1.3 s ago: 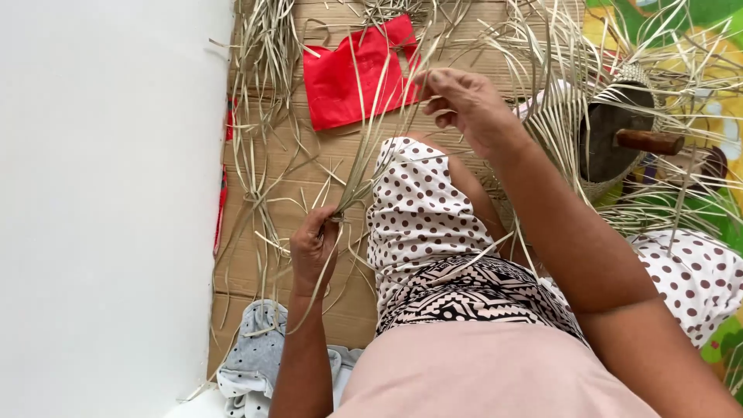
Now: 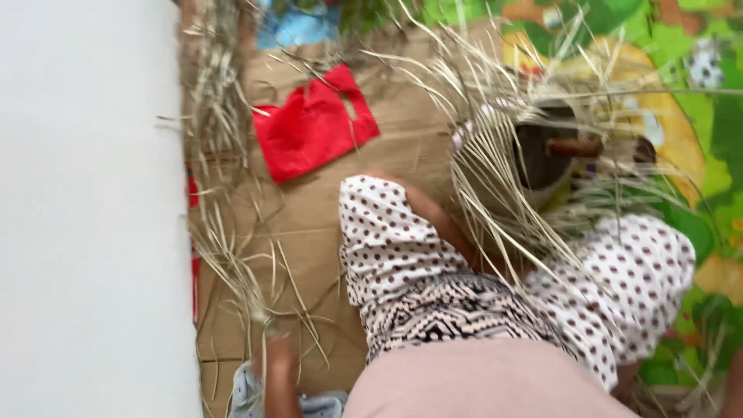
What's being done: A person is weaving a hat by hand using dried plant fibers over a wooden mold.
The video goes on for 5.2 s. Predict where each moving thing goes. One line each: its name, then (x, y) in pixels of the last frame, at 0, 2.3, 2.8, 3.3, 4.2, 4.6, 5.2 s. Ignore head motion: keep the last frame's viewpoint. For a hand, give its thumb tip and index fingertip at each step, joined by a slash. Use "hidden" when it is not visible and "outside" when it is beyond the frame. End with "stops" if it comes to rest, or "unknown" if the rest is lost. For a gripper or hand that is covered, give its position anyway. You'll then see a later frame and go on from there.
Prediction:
small bunch of dried fiber strips: (250, 296) (274, 229) stops
single dried fiber strip: hidden (627, 230) (573, 120) (590, 112) (470, 139) (484, 130) (489, 125)
left hand: (266, 330)/(261, 338) (519, 191)/(530, 189) (477, 139)/(484, 134) (447, 136)/(450, 129) (461, 149)/(463, 155) (479, 135)/(479, 133) (477, 130)/(481, 133)
right hand: (680, 40)/(677, 59) outside/(738, 203) (677, 77)/(696, 104) (727, 84)/(739, 59) (499, 120)/(503, 120) stops

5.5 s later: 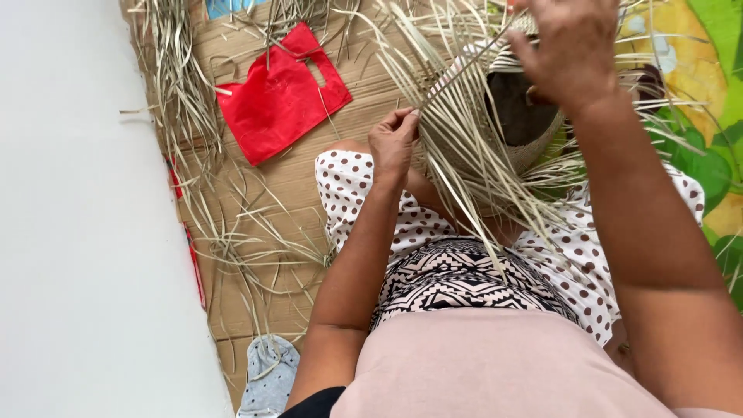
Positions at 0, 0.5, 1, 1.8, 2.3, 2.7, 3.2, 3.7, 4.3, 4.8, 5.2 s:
partly woven hat on wooden mold: (509, 110) (509, 110) (509, 110) (510, 94) (511, 96) (517, 93) (526, 92) (526, 92) (531, 88) (531, 87) (525, 85)
single dried fiber strip: (464, 70) (440, 94) (435, 94) hidden hidden hidden hidden hidden hidden hidden hidden
left hand: (418, 112)/(420, 108) (418, 115)/(419, 109) (413, 114)/(419, 112) (421, 118)/(422, 112) (420, 121)/(426, 116) (419, 120)/(421, 122) (427, 111)/(430, 111) (428, 106)/(429, 101) (431, 100)/(433, 104) (432, 107)/(433, 117) (433, 97)/(437, 100)
right hand: (502, 37)/(525, 30) (454, 108)/(481, 97) (457, 127)/(485, 86) (429, 111)/(422, 113) (428, 120)/(426, 119) (412, 92)/(411, 93) (431, 114)/(431, 118) (440, 129)/(435, 129) (434, 104)/(438, 98) (426, 94)/(422, 83) (448, 118)/(442, 121)

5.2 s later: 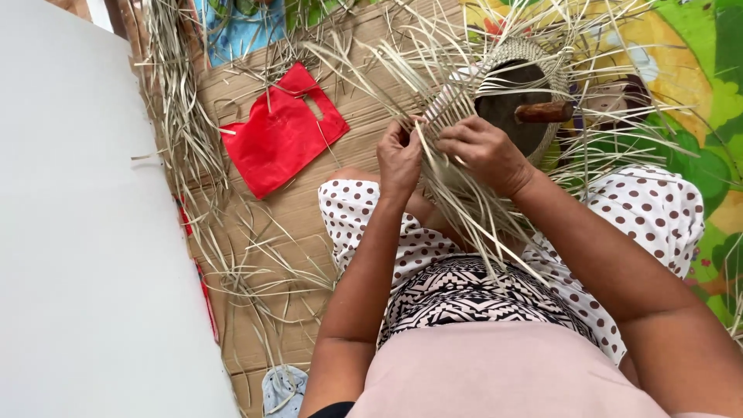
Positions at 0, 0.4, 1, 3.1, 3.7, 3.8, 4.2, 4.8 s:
left hand: (424, 124)/(427, 126) (432, 127)/(428, 142) (439, 120)/(438, 131) (454, 148)/(410, 141) (459, 172)/(434, 168) (469, 182)/(461, 175) (427, 137)/(420, 126) (464, 162)/(448, 157)
right hand: (440, 142)/(434, 145) (402, 92)/(417, 94) (445, 144)/(449, 139) (645, 405)/(685, 417) (722, 328)/outside (695, 302)/(721, 259) (630, 187)/(630, 161) (546, 100)/(532, 116)

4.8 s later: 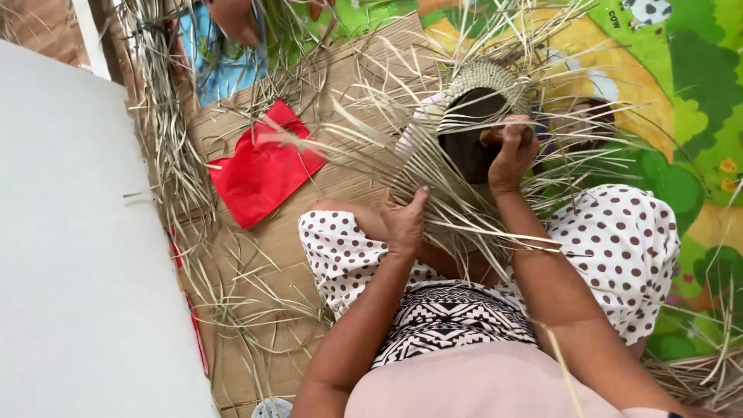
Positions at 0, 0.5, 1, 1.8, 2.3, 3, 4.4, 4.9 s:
partly woven hat on wooden mold: (467, 139) (471, 134) (478, 136) (474, 129) (479, 129) (479, 128) (465, 131) (469, 136)
left hand: (434, 182)/(419, 178) (414, 187)/(433, 180) (447, 127)/(424, 132) (444, 116)/(430, 113) (442, 120)/(426, 127) (441, 126)/(437, 118) (395, 198)/(389, 181) (394, 169)/(396, 174)
right hand: (506, 120)/(497, 135) (478, 126)/(491, 108) (436, 212)/(432, 206) (432, 112)/(434, 108) (346, 232)/(338, 238) (456, 120)/(460, 112) (438, 141)/(425, 137) (362, 219)/(356, 224)

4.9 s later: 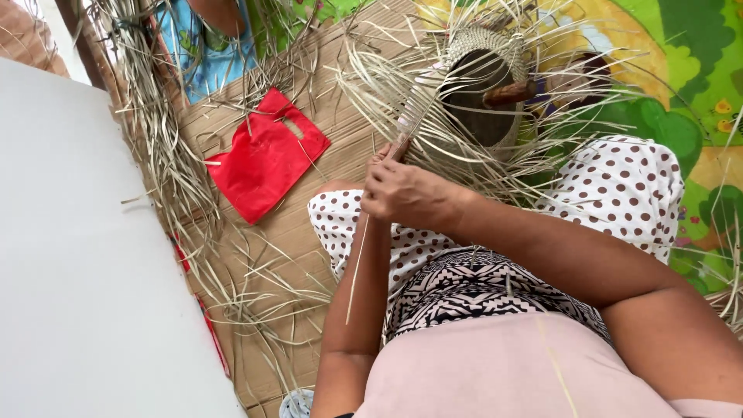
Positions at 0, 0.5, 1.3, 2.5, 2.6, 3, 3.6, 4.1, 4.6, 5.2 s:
left hand: (402, 143)/(404, 149) (390, 161)/(388, 152) (384, 160)/(391, 152) (397, 150)/(397, 141) (397, 146)/(394, 139) (392, 149)/(386, 141) (391, 147)/(399, 144) (396, 144)/(392, 137) (400, 142)/(400, 141) (396, 136)/(398, 135)
right hand: (378, 193)/(373, 198) (362, 219)/(361, 210) (454, 150)/(429, 124) (395, 141)/(390, 143) (399, 148)/(395, 151) (397, 135)/(389, 135) (401, 152)/(401, 159) (400, 140)/(395, 144) (383, 131)/(386, 133) (397, 138)/(409, 132)

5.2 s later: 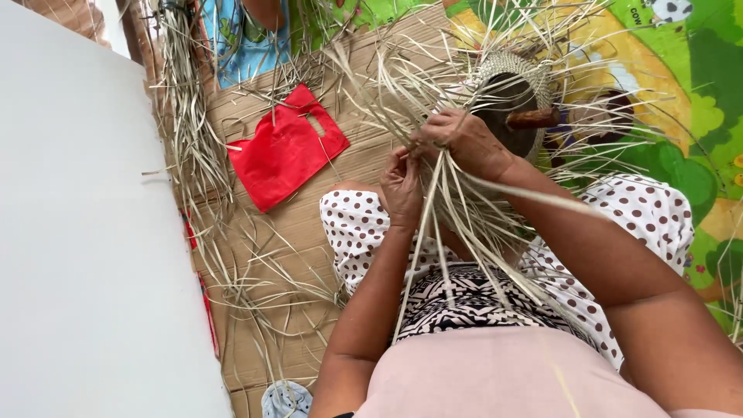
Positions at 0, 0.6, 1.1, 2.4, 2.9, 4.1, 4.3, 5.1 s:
left hand: (418, 147)/(420, 146) (422, 145)/(424, 146) (429, 157)/(432, 159) (428, 141)/(429, 149) (428, 145)/(427, 148) (436, 134)/(436, 138) (434, 137)/(436, 139) (439, 134)/(429, 141)
right hand: (418, 148)/(431, 144) (409, 139)/(422, 135) (427, 126)/(422, 128) (419, 133)/(425, 131) (444, 156)/(450, 154) (444, 151)/(442, 150) (437, 119)/(431, 122) (444, 122)/(437, 123)

